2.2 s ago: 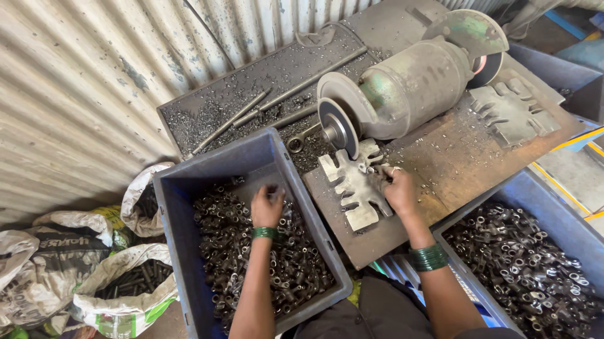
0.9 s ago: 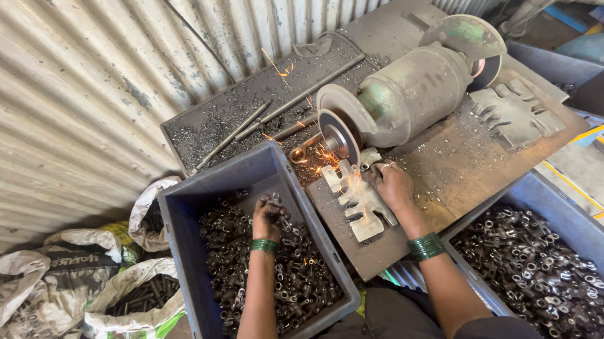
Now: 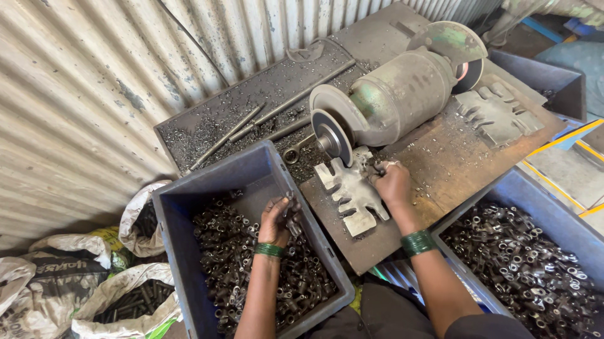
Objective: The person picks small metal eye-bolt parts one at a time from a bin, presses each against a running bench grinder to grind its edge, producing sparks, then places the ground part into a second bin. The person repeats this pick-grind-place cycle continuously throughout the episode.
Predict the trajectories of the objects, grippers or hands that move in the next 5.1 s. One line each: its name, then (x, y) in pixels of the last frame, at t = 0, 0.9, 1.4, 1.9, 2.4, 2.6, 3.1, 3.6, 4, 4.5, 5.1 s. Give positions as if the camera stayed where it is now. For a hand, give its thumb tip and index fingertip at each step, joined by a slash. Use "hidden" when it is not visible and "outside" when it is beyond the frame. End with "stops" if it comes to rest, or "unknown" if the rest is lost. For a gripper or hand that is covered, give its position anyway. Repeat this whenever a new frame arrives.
small bunch of metal eye-bolts: (372, 169) (362, 169) (374, 158) (476, 175) hidden hidden hidden hidden hidden hidden hidden
handful of dark metal eye-bolts: (290, 215) (284, 209) (292, 208) (303, 213) (304, 213) (277, 205) (290, 205) (286, 206) stops
small bunch of metal eye-bolts: hidden hidden hidden hidden (360, 196) (371, 180) (367, 167) stops
left hand: (285, 200)/(283, 201) (286, 202)/(285, 190) (290, 192)/(289, 181) (303, 193)/(303, 187) (298, 193)/(301, 193) (271, 195)/(277, 190) (286, 195)/(287, 191) (274, 193)/(284, 194) (270, 194)/(289, 197) (262, 191)/(281, 196) (274, 189)/(284, 197)
right hand: (366, 172)/(372, 166) (367, 169)/(366, 160) (370, 154)/(375, 150) (459, 169)/(459, 168) (357, 198)/(351, 187) (368, 183)/(371, 176) (365, 172)/(371, 163) (365, 169)/(371, 160) (364, 176)/(372, 170) (369, 177)/(372, 169) (362, 169)/(369, 162)

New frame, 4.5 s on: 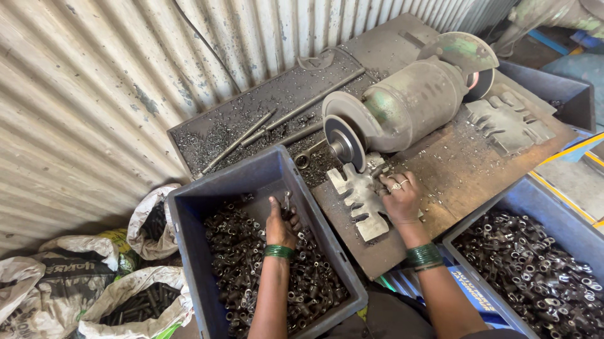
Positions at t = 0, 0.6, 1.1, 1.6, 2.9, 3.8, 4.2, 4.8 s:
handful of dark metal eye-bolts: (289, 209) (293, 211) (313, 215) (330, 223) (367, 181) (373, 178) (385, 179) hidden
small bunch of metal eye-bolts: (379, 174) (376, 175) (446, 191) hidden hidden hidden hidden hidden
small bunch of metal eye-bolts: hidden hidden hidden hidden hidden (280, 207) (280, 202) (330, 224)
left hand: (269, 196)/(289, 202) (282, 195)/(292, 203) (309, 200)/(308, 212) (324, 213)/(318, 215) (302, 239)/(307, 221) (289, 205)/(279, 201) (282, 195)/(279, 198) (323, 214)/(321, 216)
right hand: (376, 184)/(380, 176) (369, 176)/(376, 169) (424, 179)/(413, 174) (333, 222)/(329, 217) (372, 182)/(376, 171) (368, 182)/(376, 176) (381, 188)/(385, 182) (347, 233)/(338, 216)

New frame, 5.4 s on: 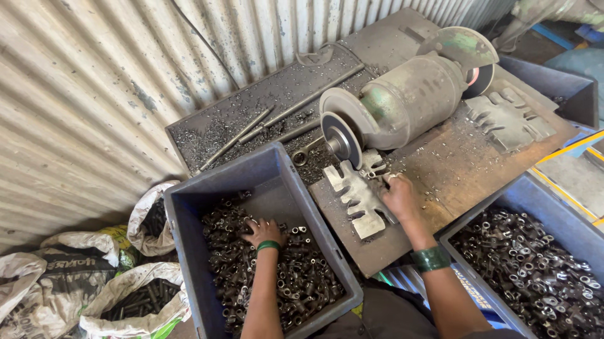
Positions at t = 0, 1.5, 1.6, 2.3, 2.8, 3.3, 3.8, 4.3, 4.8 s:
small bunch of metal eye-bolts: (378, 179) (382, 172) (382, 172) (370, 173) (407, 170) hidden hidden hidden hidden
handful of dark metal eye-bolts: hidden (279, 211) (282, 211) (284, 210) (295, 206) (324, 214) (301, 218) (293, 214) (296, 210)
left hand: (291, 234)/(271, 216) (271, 192)/(274, 192) (272, 194)/(275, 194) (272, 197)/(277, 191) (293, 193)/(296, 188) (325, 208)/(324, 204) (299, 207)/(293, 199) (295, 211)/(290, 196) (298, 209)/(295, 192)
right hand: (375, 182)/(380, 176) (376, 175)/(384, 170) (377, 178)/(381, 171) (372, 172)/(377, 165) (405, 165)/(405, 155) (341, 212)/(334, 201) (370, 183)/(376, 178) (371, 176)/(378, 165) (367, 176)/(374, 165)

